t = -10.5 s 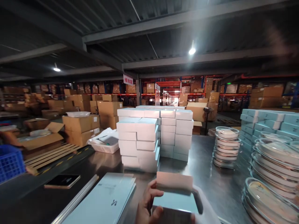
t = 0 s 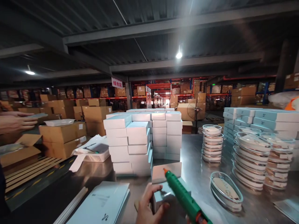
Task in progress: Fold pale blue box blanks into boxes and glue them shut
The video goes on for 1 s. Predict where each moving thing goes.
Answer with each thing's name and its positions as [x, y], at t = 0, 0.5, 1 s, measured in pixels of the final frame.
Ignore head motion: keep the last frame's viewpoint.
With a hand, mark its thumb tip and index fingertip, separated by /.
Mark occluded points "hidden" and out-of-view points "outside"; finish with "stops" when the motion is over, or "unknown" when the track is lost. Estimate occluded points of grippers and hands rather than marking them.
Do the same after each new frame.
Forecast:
pale blue box: [166, 190] [167, 195] [173, 199]
left hand: [166, 201]/[162, 189] [160, 198]/[156, 188] [162, 203]/[161, 192]

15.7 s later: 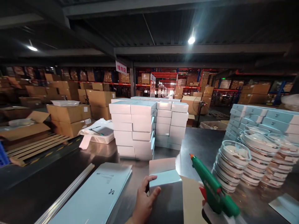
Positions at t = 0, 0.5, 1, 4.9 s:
green hot glue gun: hidden hidden [197, 195] [202, 192]
pale blue box: [166, 187] [170, 190] [168, 188] [163, 152]
left hand: [158, 186]/[156, 179] [169, 196]/[165, 185] [158, 188]/[157, 181] [159, 213]/[145, 171]

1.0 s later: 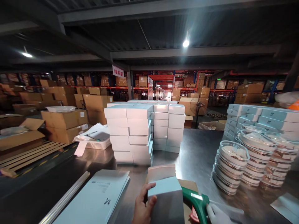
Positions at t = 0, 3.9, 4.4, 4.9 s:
pale blue box: [165, 194] [159, 156] stops
pale blue box: hidden [155, 197] [156, 208] [160, 209]
left hand: [155, 195]/[155, 186] [156, 222]/[140, 177] outside/[160, 194] outside/[159, 194]

